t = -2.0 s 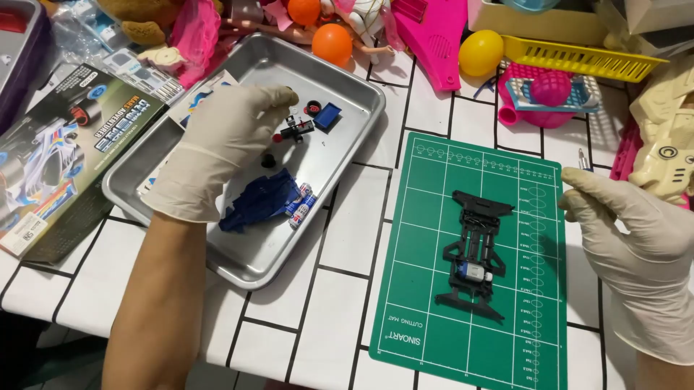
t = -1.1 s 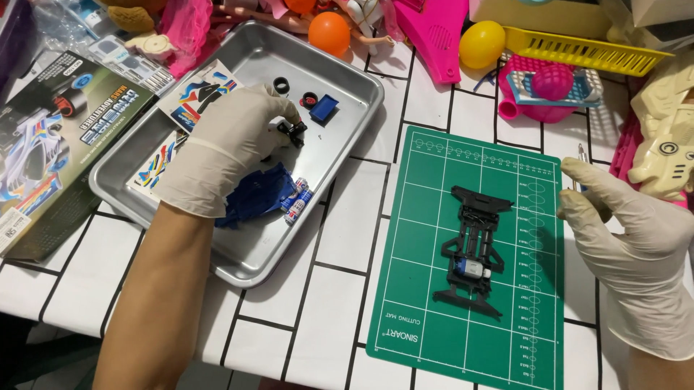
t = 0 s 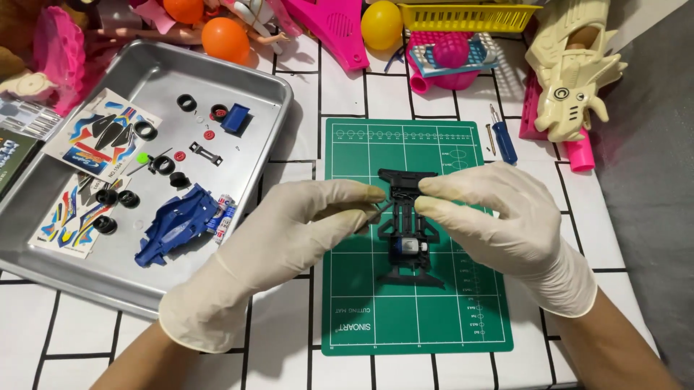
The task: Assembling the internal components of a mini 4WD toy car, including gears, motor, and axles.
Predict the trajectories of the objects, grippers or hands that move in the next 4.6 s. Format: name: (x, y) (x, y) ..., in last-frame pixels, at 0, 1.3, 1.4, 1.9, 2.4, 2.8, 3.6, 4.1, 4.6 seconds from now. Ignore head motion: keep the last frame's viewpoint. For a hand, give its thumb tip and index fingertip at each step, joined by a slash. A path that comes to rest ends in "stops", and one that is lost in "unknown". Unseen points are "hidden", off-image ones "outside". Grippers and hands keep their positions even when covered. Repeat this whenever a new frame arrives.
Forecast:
small black gear cover: (374, 211) (412, 189) (411, 190) stops
left hand: (366, 217)/(386, 195) (390, 219)/(397, 177) (389, 220)/(397, 178) (390, 222)/(396, 185) (391, 221)/(397, 185) (390, 217)/(397, 185) (389, 213)/(398, 186) (394, 221)/(402, 181) (395, 221)/(399, 186)

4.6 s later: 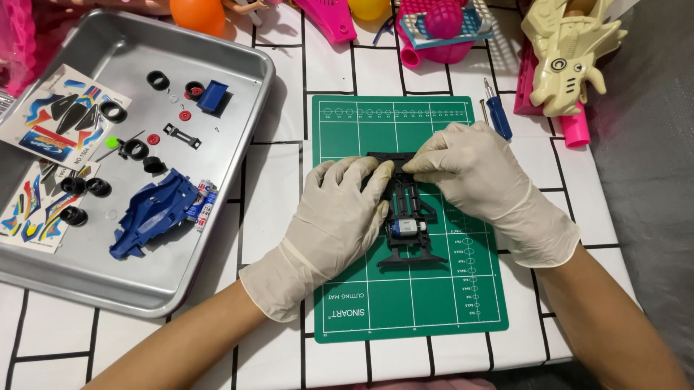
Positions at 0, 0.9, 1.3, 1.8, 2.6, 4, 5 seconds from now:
black toy car chassis with motor: (406, 211) (404, 217) (405, 218) (398, 223) (392, 218) stops
small black gear cover: (399, 171) (397, 179) (400, 183) (392, 187) (388, 184) (381, 182) (388, 185)
left hand: (386, 201)/(390, 164) (381, 184)/(369, 154) (384, 195)/(373, 158) (380, 197)/(368, 164) (374, 189)/(362, 155) (367, 186)/(360, 154) (369, 188)/(361, 146)
right hand: (413, 173)/(406, 169) (413, 178)/(411, 170) (422, 195)/(416, 131) (408, 191)/(404, 168) (392, 211)/(391, 141) (394, 186)/(388, 167) (410, 175)/(397, 155)

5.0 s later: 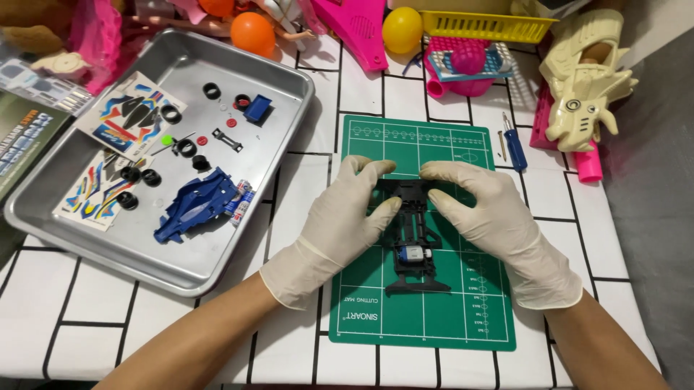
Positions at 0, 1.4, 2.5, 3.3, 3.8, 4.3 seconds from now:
thin metal axle: (176, 143) hidden (394, 196) (443, 171) (443, 196) (437, 193)
black wheel hub: (201, 163) (201, 163) (201, 163) (209, 145) (389, 211) (402, 194)
left hand: (394, 201)/(389, 163) (148, 122)/(151, 119) (355, 189)/(370, 171) (208, 157)/(205, 143) (404, 232)/(403, 205) (406, 200)/(409, 175)
right hand: (432, 193)/(423, 174) (457, 168)/(451, 150) (413, 201)/(411, 194) (455, 171)/(454, 162) (441, 198)/(442, 190) (437, 201)/(430, 188)

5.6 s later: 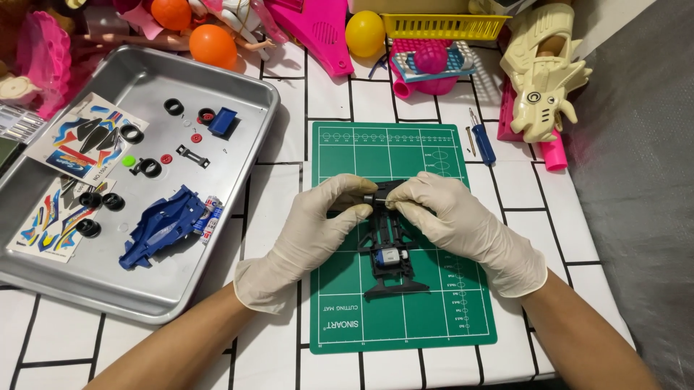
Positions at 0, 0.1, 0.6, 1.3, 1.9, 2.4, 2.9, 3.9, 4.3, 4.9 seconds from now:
thin metal axle: (384, 200) (384, 201) (384, 202) (389, 213) (389, 216) (382, 213) (380, 215) (382, 216) (384, 220) (378, 216)
black wheel hub: (369, 200) (369, 201) (369, 201) (373, 214) (372, 217) (366, 212) (368, 213) (369, 216) (370, 221) (368, 215)
left hand: (375, 209)/(375, 184) (375, 209)/(375, 185) (374, 210)/(375, 185) (377, 217)/(380, 197) (377, 217)/(379, 202) (369, 214)/(372, 198) (371, 215)/(374, 195) (375, 221)/(375, 200) (377, 223)/(376, 205) (366, 220)/(370, 206)
right hand: (399, 199)/(393, 206) (399, 200)/(392, 207) (397, 201)/(391, 208) (400, 214)/(393, 227) (403, 218)/(384, 222) (408, 206)/(382, 201) (397, 211)/(383, 216) (392, 215)/(386, 225) (395, 226)/(385, 239) (399, 212)/(377, 206)

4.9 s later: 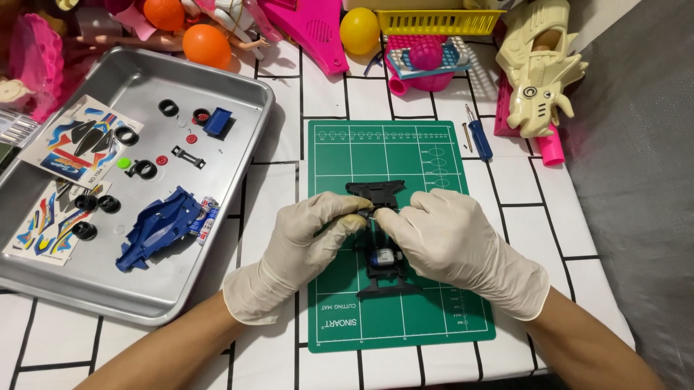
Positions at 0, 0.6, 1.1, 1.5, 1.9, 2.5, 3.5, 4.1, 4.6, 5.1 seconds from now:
left hand: (362, 218)/(365, 205) (370, 219)/(374, 204) (364, 223)/(363, 204) (369, 223)/(367, 203) (368, 224)/(370, 208) (365, 225)/(365, 206) (368, 231)/(367, 215) (367, 224)/(365, 197) (359, 227)/(358, 220) (363, 230)/(360, 224)
right hand: (394, 210)/(372, 204) (388, 224)/(374, 231) (393, 213)/(367, 207) (386, 218)/(369, 225) (382, 219)/(371, 229) (392, 213)/(371, 210) (387, 223)/(369, 232) (398, 213)/(379, 216) (392, 220)/(374, 218) (390, 224)/(370, 229)

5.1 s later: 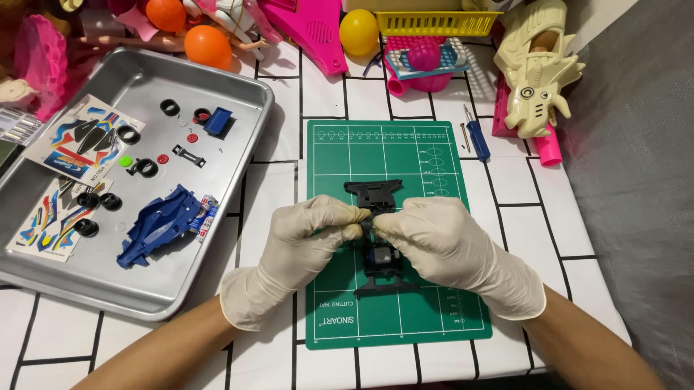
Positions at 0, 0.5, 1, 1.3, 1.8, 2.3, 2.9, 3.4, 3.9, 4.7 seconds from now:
thin metal axle: (372, 222) (384, 228) (385, 232) (383, 233) hidden hidden (398, 195) (403, 195) (404, 206) (394, 205)
black wheel hub: (365, 223) (374, 228) (371, 225) (369, 224) (365, 221) (369, 223) (391, 190) (396, 193) (397, 202) (387, 204)
black rubber tire: (146, 168) (146, 168) (146, 168) (146, 168) (146, 168) (146, 168) (145, 164) (144, 161) (215, 136) (360, 214)
left hand: (362, 227)/(359, 221) (368, 227)/(371, 215) (366, 229)/(375, 223) (366, 232)/(377, 226) (362, 223)/(362, 209) (372, 229)/(369, 211) (224, 128)/(222, 105) (155, 167)/(156, 161) (226, 143)/(225, 122) (370, 222)/(370, 195)
right hand: (389, 222)/(369, 226) (391, 227)/(390, 244) (389, 239)/(386, 256) (386, 240)/(382, 257) (397, 214)/(369, 210) (388, 218)/(372, 215) (404, 202)/(395, 195) (400, 202)/(400, 190) (394, 218)/(403, 206) (396, 208)/(390, 204)

